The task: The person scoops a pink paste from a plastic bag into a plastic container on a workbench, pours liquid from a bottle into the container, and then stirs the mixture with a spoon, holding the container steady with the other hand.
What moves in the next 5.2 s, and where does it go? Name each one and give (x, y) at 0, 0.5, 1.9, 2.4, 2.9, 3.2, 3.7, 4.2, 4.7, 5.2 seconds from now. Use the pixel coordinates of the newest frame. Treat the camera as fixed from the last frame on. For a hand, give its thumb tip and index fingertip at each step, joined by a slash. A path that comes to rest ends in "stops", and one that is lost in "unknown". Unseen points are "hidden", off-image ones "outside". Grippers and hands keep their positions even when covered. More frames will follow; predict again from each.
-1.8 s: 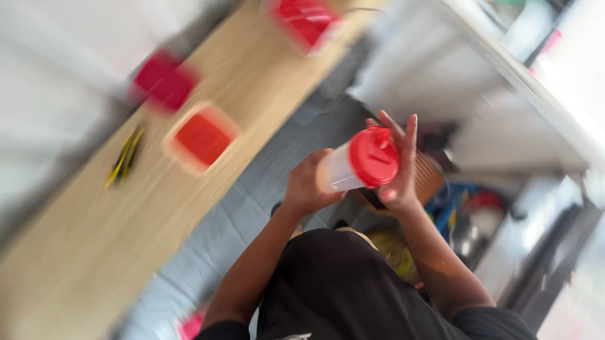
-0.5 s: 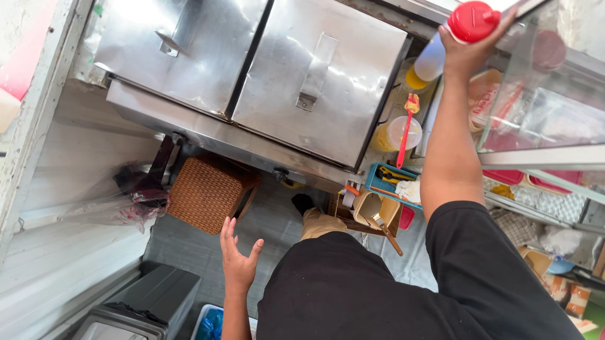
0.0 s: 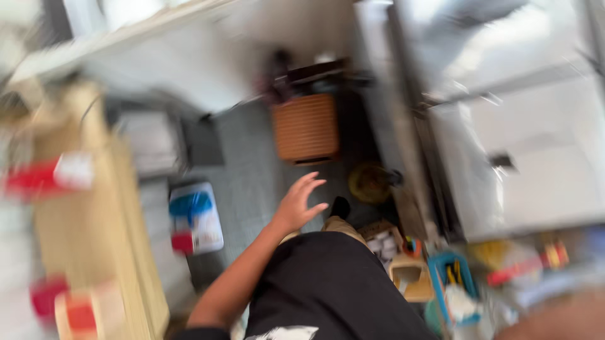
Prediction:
metal spoon: hidden hidden hidden hidden hidden hidden (361, 104) (296, 167) (253, 231) (220, 321)
left hand: (324, 206)/(320, 184) (240, 223)/(238, 225) (208, 171)/(207, 170) (267, 126)/(270, 116) (302, 121)/(299, 95) (303, 125)/(300, 97) (303, 128)/(300, 101) (289, 142)/(287, 136) (254, 231)/(249, 241) (218, 304)/(218, 302)
right hand: (542, 242)/(603, 240) (360, 86)/(364, 71) (310, 224)/(322, 216) (258, 232)/(268, 229) (338, 121)/(344, 117) (345, 103)/(366, 93) (359, 102)/(362, 100) (302, 171)/(303, 170) (215, 232)/(232, 242) outside

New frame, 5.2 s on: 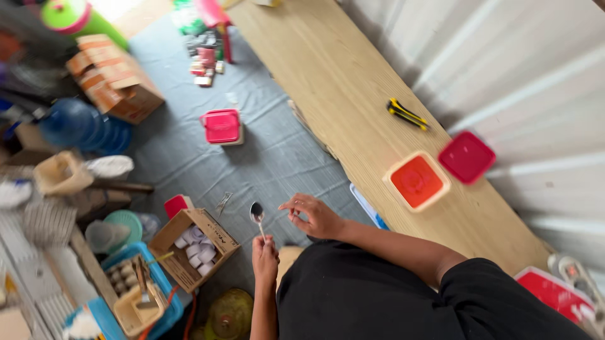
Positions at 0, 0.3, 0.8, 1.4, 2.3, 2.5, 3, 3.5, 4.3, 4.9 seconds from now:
metal spoon: (260, 224) (278, 193) (368, 174) (392, 182) (396, 185) (400, 188) (400, 191) (395, 188) (405, 189) (398, 190)
left hand: (266, 240)/(270, 238) (266, 206)/(272, 202) (350, 164)/(347, 163) (387, 177)/(382, 178) (391, 182)/(385, 183) (398, 183)/(393, 183) (396, 185)/(392, 185) (391, 183)/(386, 185) (398, 182)/(394, 180) (393, 183)/(391, 184)
right hand: (289, 218)/(279, 210) (316, 196)/(311, 185) (423, 226)/(429, 220) (412, 199)/(406, 200) (419, 204)/(413, 207) (418, 204)/(413, 207) (417, 204)/(411, 206) (458, 219)/(458, 205) outside (499, 225)/(490, 207)

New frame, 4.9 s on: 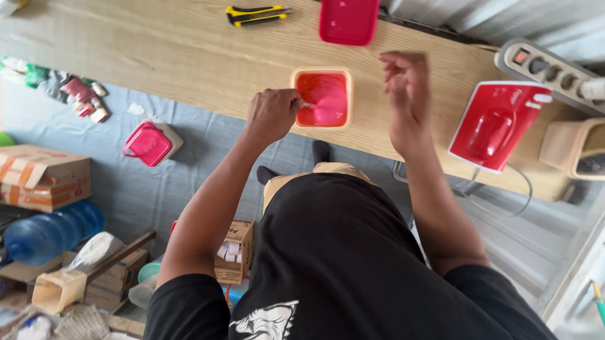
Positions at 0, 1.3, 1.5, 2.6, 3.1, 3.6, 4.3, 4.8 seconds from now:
metal spoon: (308, 105) (305, 107) (297, 90) (299, 108) (299, 87) (300, 111) (302, 115) (301, 96)
left hand: (298, 102)/(298, 103) (299, 104)/(299, 105) (289, 94)/(289, 96) (291, 109)/(287, 114) (286, 96)/(285, 98) (293, 106)/(290, 110) (298, 110)/(295, 113) (290, 109)/(289, 112)
right hand: (399, 90)/(386, 70) (347, 87)/(345, 95) stops

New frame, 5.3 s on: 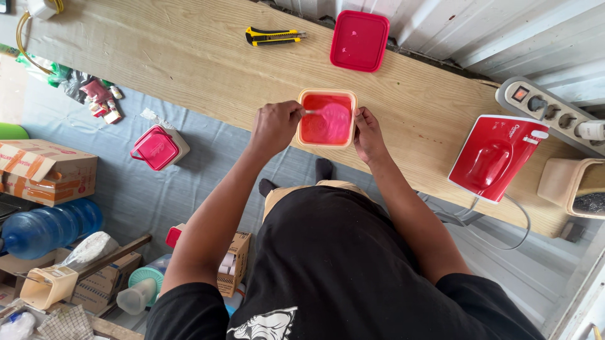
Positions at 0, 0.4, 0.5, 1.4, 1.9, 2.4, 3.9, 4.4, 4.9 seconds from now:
metal spoon: (314, 112) (314, 129) (314, 130) (312, 110) (314, 128) (307, 102) (297, 107) (300, 121) (305, 125)
square cream plastic container of pink mixture: (326, 119) (326, 119) (326, 119) (327, 119) (326, 119) (326, 119) (310, 116) stops
left hand: (299, 114)/(300, 114) (310, 131)/(307, 134) (310, 126)/(309, 129) (299, 113)/(301, 114) (305, 122)/(306, 126) (294, 115)/(293, 120) (291, 122)/(290, 124) (287, 123)/(288, 124) (299, 128)/(297, 131)
right hand: (357, 107)/(353, 115) (357, 107)/(353, 114) (357, 107)/(353, 114) (358, 106)/(353, 111) (357, 105)/(353, 113) (357, 107)/(353, 116) (337, 131)/(328, 131) stops

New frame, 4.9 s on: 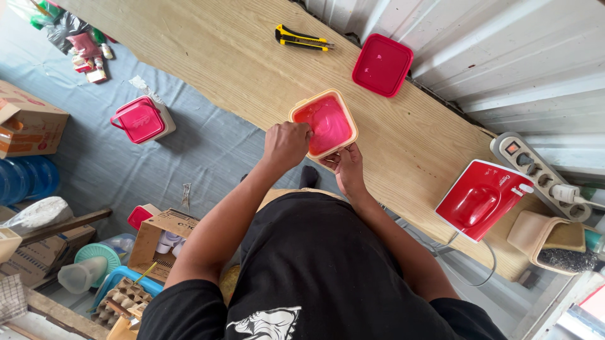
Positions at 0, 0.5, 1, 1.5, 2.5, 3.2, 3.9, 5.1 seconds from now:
metal spoon: (313, 132) (305, 115) (312, 123) (310, 131) (310, 124) (305, 124) (309, 129) hidden
left hand: (307, 133)/(304, 136) (296, 126)/(296, 125) (298, 123)/(298, 123) (302, 132)/(302, 133) (301, 113)/(298, 117) (299, 114)/(296, 118) (307, 114)/(304, 117) (314, 119)/(312, 122)

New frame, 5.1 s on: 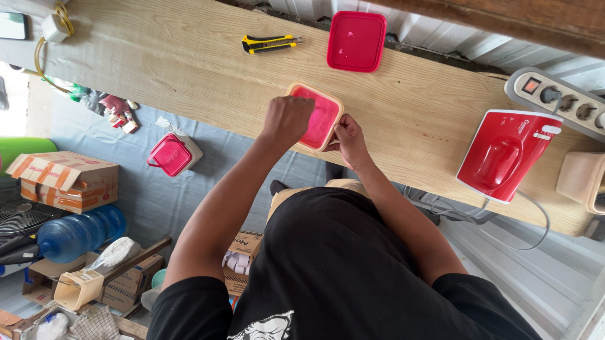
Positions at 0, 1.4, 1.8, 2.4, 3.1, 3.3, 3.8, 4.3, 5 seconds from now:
left hand: (304, 111)/(303, 115) (290, 111)/(288, 116) (297, 124)/(294, 126) (284, 119)/(283, 122) (299, 108)/(298, 111) (293, 123)/(293, 126) (290, 124)/(290, 127) (292, 124)/(292, 128) (294, 110)/(292, 114)

